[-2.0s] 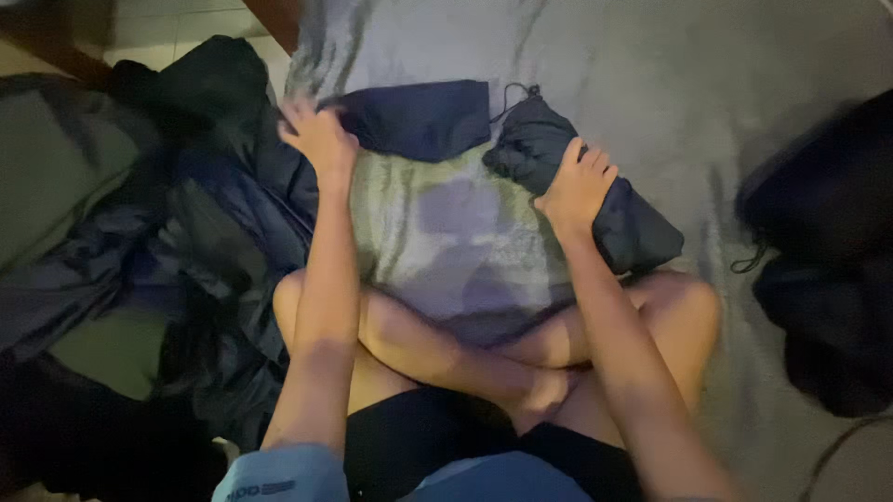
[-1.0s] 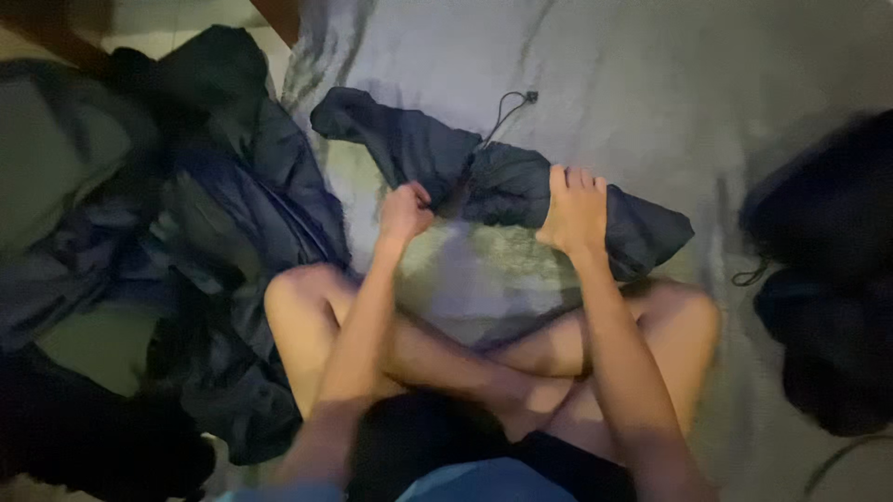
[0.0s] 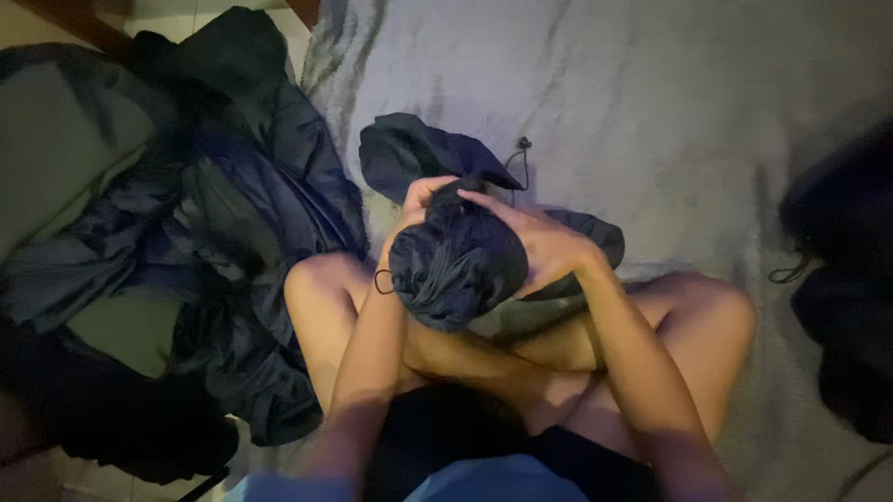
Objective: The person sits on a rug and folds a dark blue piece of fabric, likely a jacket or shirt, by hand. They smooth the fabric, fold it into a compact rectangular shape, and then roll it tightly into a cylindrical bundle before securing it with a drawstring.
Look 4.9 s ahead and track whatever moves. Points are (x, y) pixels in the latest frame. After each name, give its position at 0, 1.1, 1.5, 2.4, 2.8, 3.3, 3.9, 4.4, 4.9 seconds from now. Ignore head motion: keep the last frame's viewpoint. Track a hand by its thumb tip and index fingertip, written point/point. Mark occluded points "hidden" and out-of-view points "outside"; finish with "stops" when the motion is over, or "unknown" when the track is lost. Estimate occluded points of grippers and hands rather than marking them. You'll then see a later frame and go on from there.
navy drawstring stuff sack: (426, 160) (538, 99) (556, 91) (542, 110) (560, 124) (538, 113) (522, 97) (499, 108) (502, 110)
rolled dark blue fabric bundle: (502, 258) (548, 209) (568, 224) (547, 247) (544, 250) (541, 229) (520, 196) (506, 206) (518, 203)
left hand: (456, 202)/(463, 184) (518, 119)/(534, 112) (558, 167)/(586, 131) (533, 180)/(524, 139) (538, 289)/(531, 210) (530, 261)/(519, 193) (521, 231)/(486, 183) (525, 208)/(535, 163) (514, 193)/(484, 141)
right hand: (501, 309)/(459, 193) (525, 239)/(567, 132) (526, 189)/(644, 115) (537, 201)/(580, 163) (567, 172)/(596, 180) (539, 146)/(569, 156) (540, 164)/(583, 140) (529, 166)/(544, 190) (520, 218)/(546, 184)

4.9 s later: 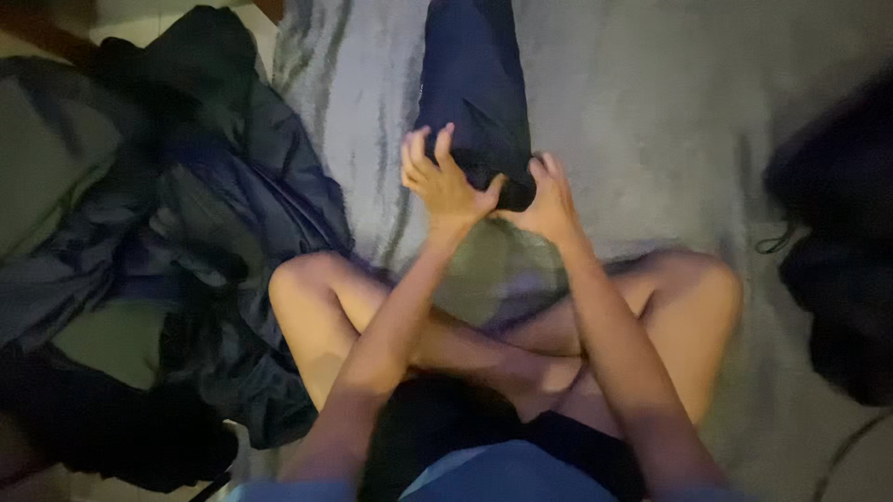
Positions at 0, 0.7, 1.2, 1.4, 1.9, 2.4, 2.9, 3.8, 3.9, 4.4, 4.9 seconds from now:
navy drawstring stuff sack: (473, 95) (467, 105) (492, 109) (515, 98) (509, 105) (515, 115) (513, 116) (514, 114) (518, 117) (515, 113) (461, 83)
rolled dark blue fabric bundle: (495, 188) (475, 198) hidden hidden hidden hidden hidden hidden hidden hidden hidden
left hand: (490, 179)/(454, 127) (427, 177)/(435, 184) (493, 200)/(497, 197) (462, 192)/(460, 146) (492, 214)/(477, 182) (482, 219)/(455, 180) (459, 198)/(447, 181) (475, 250)/(468, 254) (471, 257)/(462, 261) (479, 180)/(499, 212) (417, 143)/(421, 137)
right hand: (499, 203)/(523, 168) (506, 193)/(519, 191) (504, 170)/(543, 162) (546, 166)/(577, 151) (549, 178)/(607, 127) (524, 199)/(543, 160) (532, 186)/(531, 204) (492, 222)/(486, 227) (507, 205)/(477, 203) (465, 226)/(469, 253) (486, 211)/(499, 233)

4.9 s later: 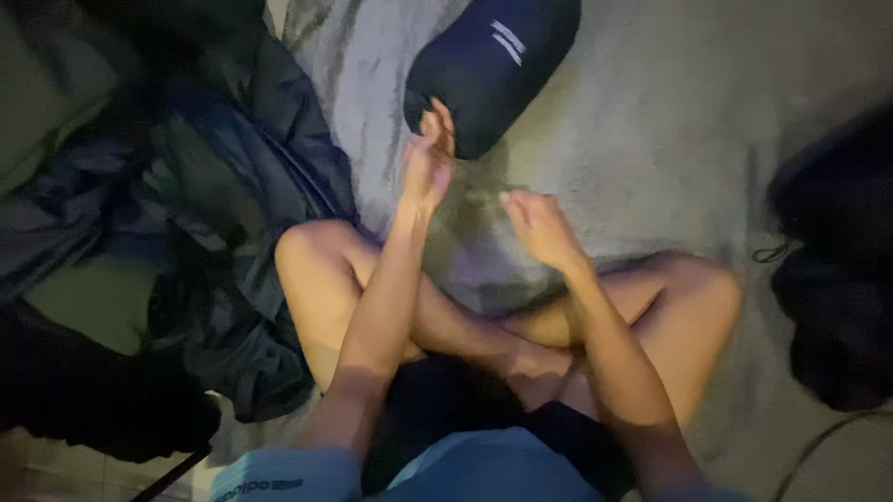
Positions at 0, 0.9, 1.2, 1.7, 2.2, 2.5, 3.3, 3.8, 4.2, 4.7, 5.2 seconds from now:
navy drawstring stuff sack: (495, 63) (549, 70) (561, 74) (566, 67) (559, 61) (551, 54) (548, 58) stops
left hand: (439, 120)/(444, 114) (514, 177)/(522, 185) (528, 211)/(527, 229) (533, 156)/(539, 194) (529, 142)/(540, 155) (514, 122)/(523, 132) (513, 151)/(512, 161) (529, 229)/(528, 221) (521, 184)/(524, 193) (522, 208)/(524, 201) (529, 215)/(526, 207)
right hand: (507, 197)/(516, 221) (534, 166)/(554, 170) (530, 167)/(515, 176) (549, 178)/(537, 185) (528, 192)/(517, 215) (521, 203)/(513, 230) (543, 205)/(541, 229) (555, 200)/(554, 171) (520, 209)/(529, 192) (531, 213)/(531, 209) (534, 214)/(540, 210)

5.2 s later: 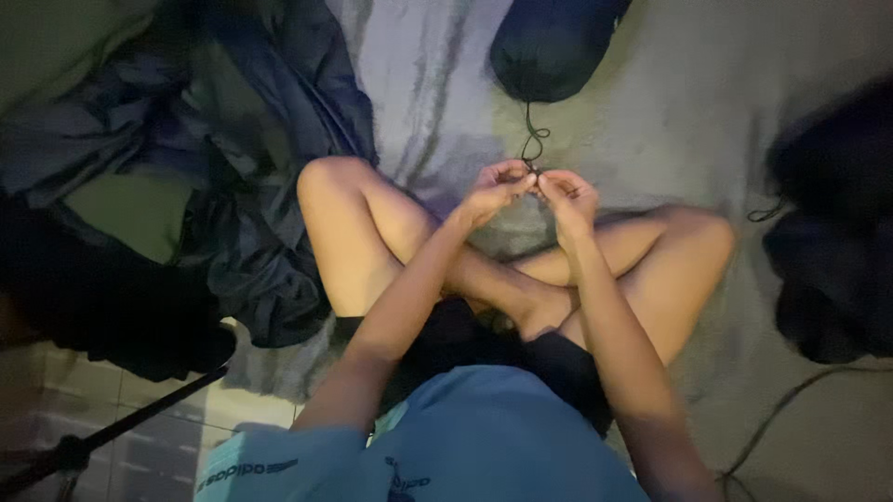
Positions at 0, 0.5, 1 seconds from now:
left hand: (536, 176)/(533, 169) (544, 173)/(540, 173) (520, 149)/(517, 149)
right hand: (541, 176)/(547, 173) (539, 171)/(537, 180) (544, 195)/(547, 188)

